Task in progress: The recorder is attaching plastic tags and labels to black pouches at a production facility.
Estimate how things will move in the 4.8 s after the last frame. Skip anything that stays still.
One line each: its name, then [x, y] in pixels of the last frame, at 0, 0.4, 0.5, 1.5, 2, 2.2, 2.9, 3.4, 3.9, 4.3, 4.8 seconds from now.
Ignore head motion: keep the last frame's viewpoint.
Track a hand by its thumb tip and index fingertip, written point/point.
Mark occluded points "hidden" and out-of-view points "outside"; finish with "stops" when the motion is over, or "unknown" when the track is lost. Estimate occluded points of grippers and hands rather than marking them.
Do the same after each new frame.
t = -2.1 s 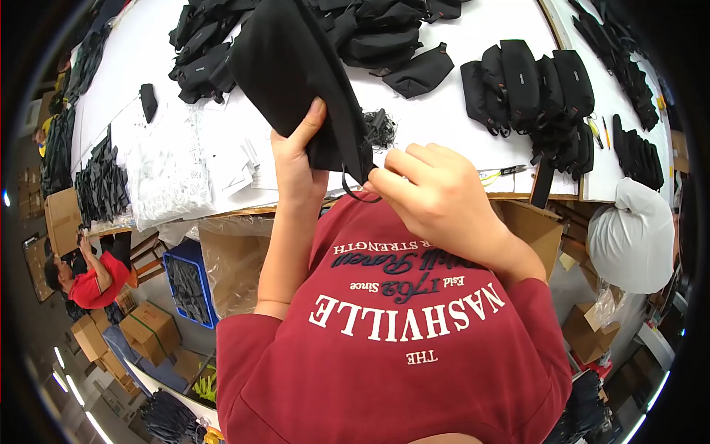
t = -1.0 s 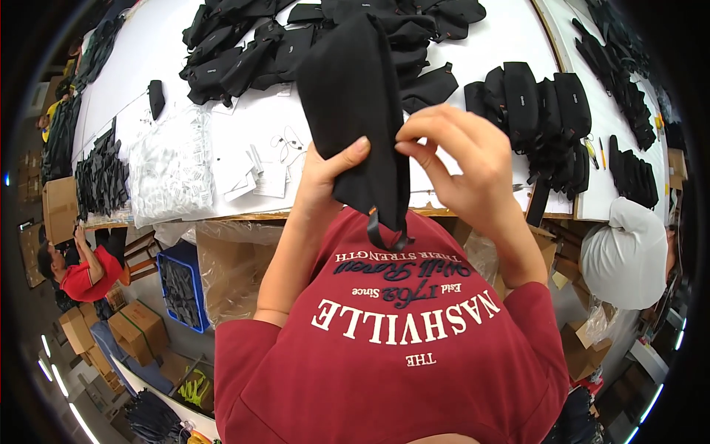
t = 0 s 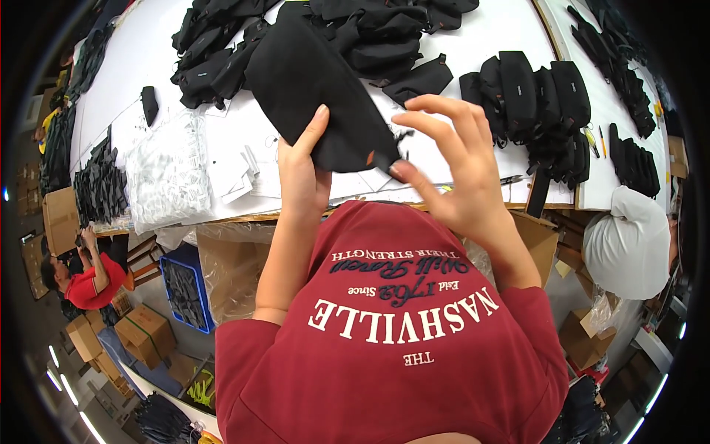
black zippered pouch: [315, 98] [385, 152] [390, 165] hidden hidden hidden hidden hidden hidden hidden hidden
black zippered pouch: hidden [311, 60] [311, 60] [311, 60] [311, 60] [311, 60] [311, 60] [311, 60] [311, 60] [315, 66] [334, 97]
black and white hang tag cards: hidden hidden hidden [231, 166] [224, 173] [231, 170] [319, 151] [344, 165] [351, 171] [353, 142] [365, 162]
black string tag fastener: hidden hidden hidden hidden [393, 130] [405, 115] [340, 134] [346, 130] [350, 133] [362, 120] [347, 134]
left hand: [318, 108]/[323, 93] [346, 164]/[308, 107] [337, 183]/[332, 147] [246, 172]/[228, 166] [228, 173]/[224, 177] [235, 175]/[227, 167] [314, 148]/[307, 123] [334, 153]/[336, 132] [341, 131]/[342, 134] [311, 101]/[306, 105] [338, 133]/[336, 135]
right hand: [403, 165]/[402, 138] [421, 173]/[425, 129] [429, 171]/[435, 146] [396, 136]/[404, 136] [398, 128]/[400, 130] [410, 109]/[407, 111] [344, 142]/[348, 138] [350, 139]/[353, 136] [356, 135]/[355, 146] [367, 119]/[363, 128] [353, 137]/[356, 139]

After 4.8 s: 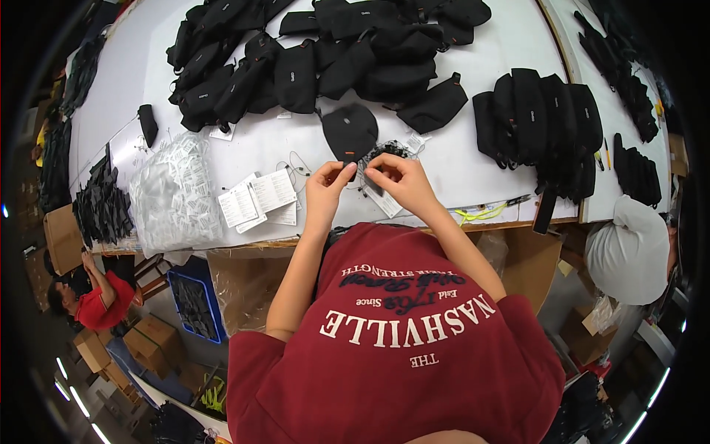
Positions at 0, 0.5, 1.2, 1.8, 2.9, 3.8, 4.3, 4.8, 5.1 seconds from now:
black zippered pouch: [349, 131] [371, 170] [403, 220] [397, 195] [398, 211] [432, 239] [426, 224] [409, 236] [400, 244]
black and white hang tag cards: [383, 199] [388, 200] [398, 202] [405, 181] [403, 189] [464, 262] [462, 261] stops
black string tag fastener: [364, 170] [371, 191] [393, 202] [392, 195] [397, 207] hidden hidden hidden hidden
left hand: [354, 168]/[351, 168] [359, 191]/[360, 187] [384, 206]/[384, 203] [385, 196]/[382, 200] [394, 205]/[392, 201] [407, 243]/[412, 223] [399, 230]/[415, 220] [382, 240]/[395, 232] [370, 241]/[384, 231]
right hand: [370, 173]/[372, 174] [375, 200]/[375, 194] [409, 202]/[404, 200] [400, 198]/[398, 203] [403, 213]/[401, 214] [429, 230]/[419, 222] [456, 233]/[442, 215] [438, 249]/[424, 226] [441, 263]/[422, 239]

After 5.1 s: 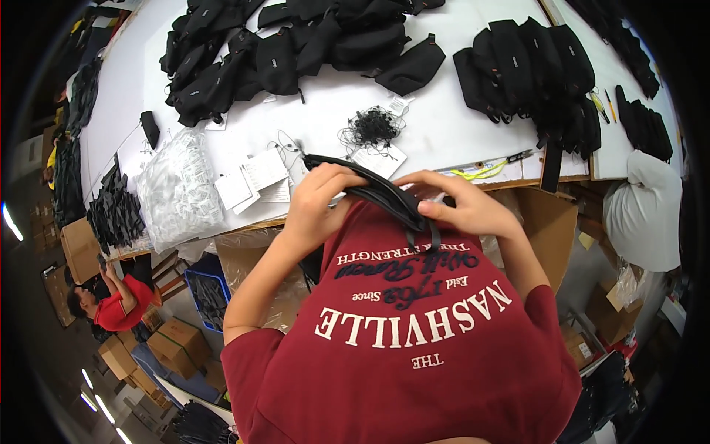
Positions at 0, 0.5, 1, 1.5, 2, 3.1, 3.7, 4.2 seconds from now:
black zippered pouch: [369, 190] [360, 184] [349, 184] [371, 179] [380, 178] [436, 167] [409, 134] [368, 145]
black and white hang tag cards: [442, 204] [430, 199] [395, 207] [459, 94] [451, 101] hidden hidden hidden
black string tag fastener: hidden [390, 203] [405, 183] [420, 162] [434, 141] hidden hidden hidden
left hand: [347, 197]/[356, 182] [344, 202]/[339, 199] [334, 195]/[329, 193] [352, 188]/[342, 183] [367, 191]/[356, 185] [394, 109]/[385, 103] [377, 112]/[362, 83] [314, 92]/[327, 87]
right hand: [419, 208]/[401, 188] [438, 211]/[440, 208] [397, 227]/[403, 209] [463, 84]/[449, 95] [458, 89]/[449, 103] [458, 195]/[461, 190] [441, 164]/[442, 156] [437, 144]/[447, 144]

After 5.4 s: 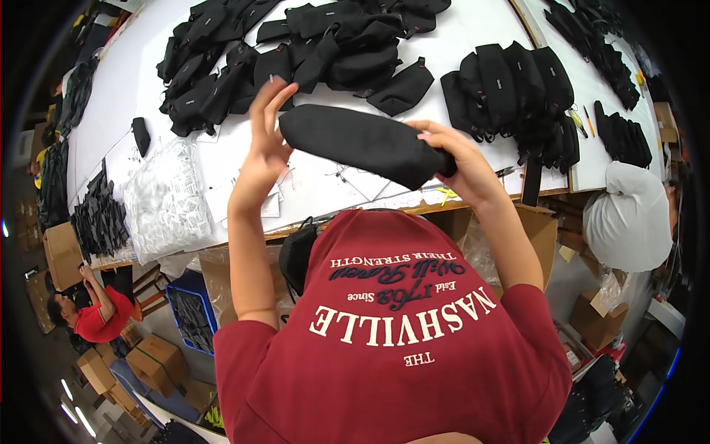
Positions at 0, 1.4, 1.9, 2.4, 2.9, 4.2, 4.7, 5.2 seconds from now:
black zippered pouch: [366, 143] [563, 144] hidden hidden hidden hidden hidden hidden
black and white hang tag cards: hidden hidden [241, 179] [240, 181] [256, 176] [352, 141] [379, 157] [392, 159]
black string tag fastener: hidden hidden hidden [386, 144] [396, 140] [379, 122] [396, 133] [406, 140]
left hand: [307, 156]/[300, 89] [261, 179]/[234, 173] [254, 180]/[232, 173] [270, 181]/[251, 183] [266, 177]/[251, 174] [368, 138]/[360, 128] [376, 149]/[378, 139] [397, 178]/[391, 133]
right hand: [424, 133]/[406, 130] [569, 137]/[577, 132] [396, 145]/[399, 143] [390, 148]/[394, 146] [398, 143]/[402, 141] [385, 133]/[388, 110] [399, 142]/[401, 131] [409, 147]/[408, 138]

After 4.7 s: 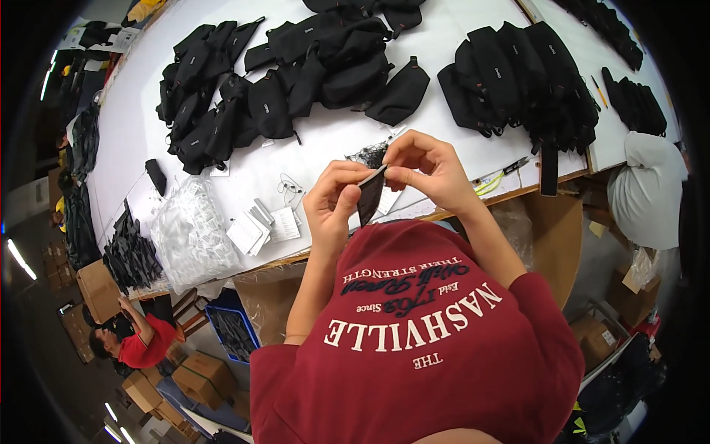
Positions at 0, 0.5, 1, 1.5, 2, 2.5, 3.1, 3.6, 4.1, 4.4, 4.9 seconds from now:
black zippered pouch: [398, 94] [398, 94] [398, 94] [398, 94] [398, 94] [407, 94] [402, 136] [406, 163] [370, 196] [362, 213] [346, 235]
black and white hang tag cards: [371, 195] [380, 201] [382, 226] [392, 223] [397, 215] [446, 181] [450, 187] [431, 171] [411, 194] [396, 211] [363, 246]
black string tag fastener: [385, 165] [393, 175] [400, 184] [388, 187] [388, 180] [455, 159] [456, 168] [432, 158] [384, 203] [372, 218] [352, 239]
left hand: [365, 191]/[368, 175] [382, 228]/[376, 172] [363, 195]/[381, 183] [381, 193]/[376, 190] [379, 174]/[373, 174] [418, 77]/[402, 72] [432, 170]/[433, 156] [394, 163]/[399, 152] [375, 209]/[373, 200] [359, 223]/[357, 215] [324, 256]/[324, 252]
right hand: [389, 175]/[390, 162] [397, 182]/[396, 172] [401, 188]/[396, 182] [391, 186]/[390, 183] [396, 180]/[394, 183] [457, 169]/[459, 172] [459, 178]/[459, 180] [436, 170]/[438, 170] [393, 207]/[390, 201] [379, 223]/[378, 217] [378, 227]/[378, 217]

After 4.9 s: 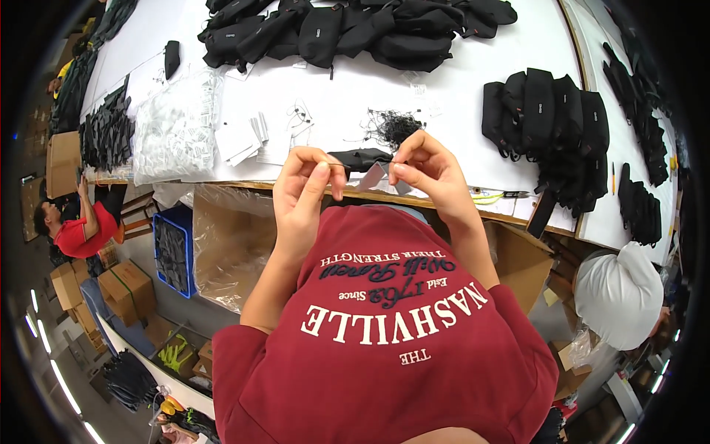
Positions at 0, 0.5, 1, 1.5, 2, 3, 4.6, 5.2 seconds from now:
black zippered pouch: [361, 160] [365, 178] [353, 175] [348, 206] [345, 174] [379, 181] [361, 171] [345, 168]
black and white hang tag cards: [375, 178] [384, 179] [366, 191] [389, 201] [370, 121] [412, 130] hidden hidden
black string tag fastener: [366, 165] [372, 157] [370, 164] [373, 170] [401, 156] [453, 149] hidden hidden
left hand: [330, 170]/[331, 166] [365, 172]/[363, 166] [364, 174]/[360, 172] [359, 191]/[378, 182] [329, 187]/[329, 172] [359, 198]/[355, 186] [351, 185]/[344, 180] [326, 182]/[347, 162]
right hand: [397, 166]/[399, 158] [389, 152]/[387, 161] [380, 161]/[380, 163] [379, 157]/[380, 164] [412, 144]/[410, 152] [481, 132]/[475, 144] unknown

